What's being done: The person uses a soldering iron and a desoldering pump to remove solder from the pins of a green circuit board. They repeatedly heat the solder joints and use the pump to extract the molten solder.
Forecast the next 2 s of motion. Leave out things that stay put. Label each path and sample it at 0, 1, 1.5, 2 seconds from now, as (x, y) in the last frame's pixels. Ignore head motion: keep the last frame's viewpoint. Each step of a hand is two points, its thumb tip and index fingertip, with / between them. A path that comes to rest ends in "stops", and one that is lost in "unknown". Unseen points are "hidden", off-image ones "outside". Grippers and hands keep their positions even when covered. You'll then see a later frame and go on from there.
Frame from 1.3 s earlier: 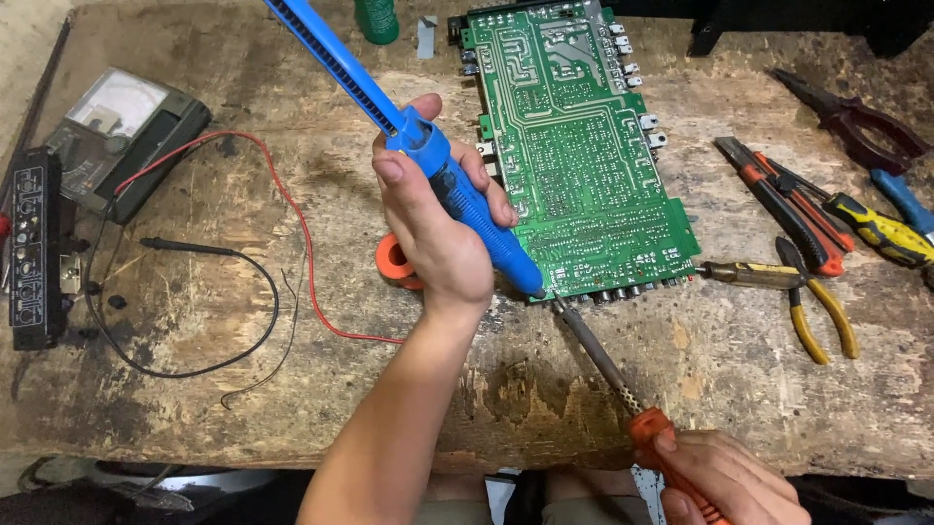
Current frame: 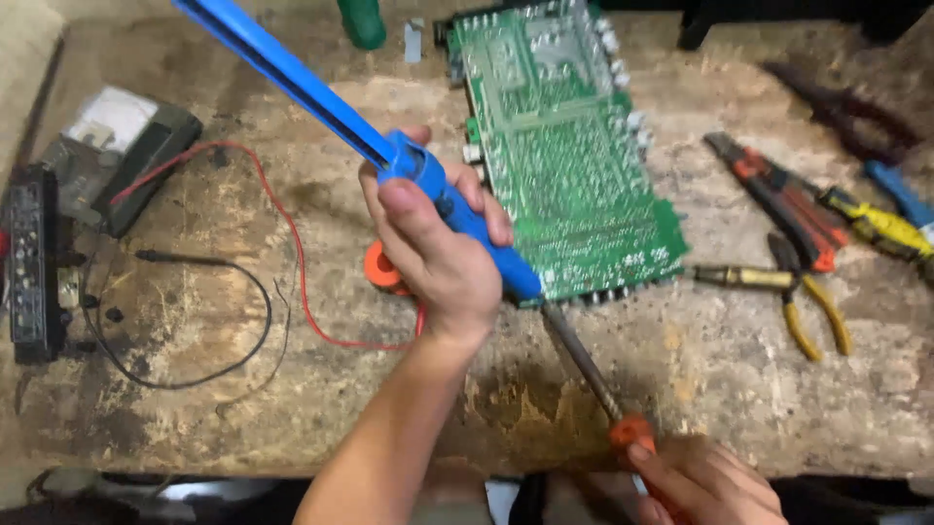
blue desoldering pump: (430, 190) (720, 211) (726, 218) (726, 218)
orange-handled soldering iron: (630, 435) outside outside outside
left hand: (396, 192)/(437, 150) (536, 338)/(504, 302) unknown
right hand: (648, 486)/(636, 449) (910, 320)/outside outside outside

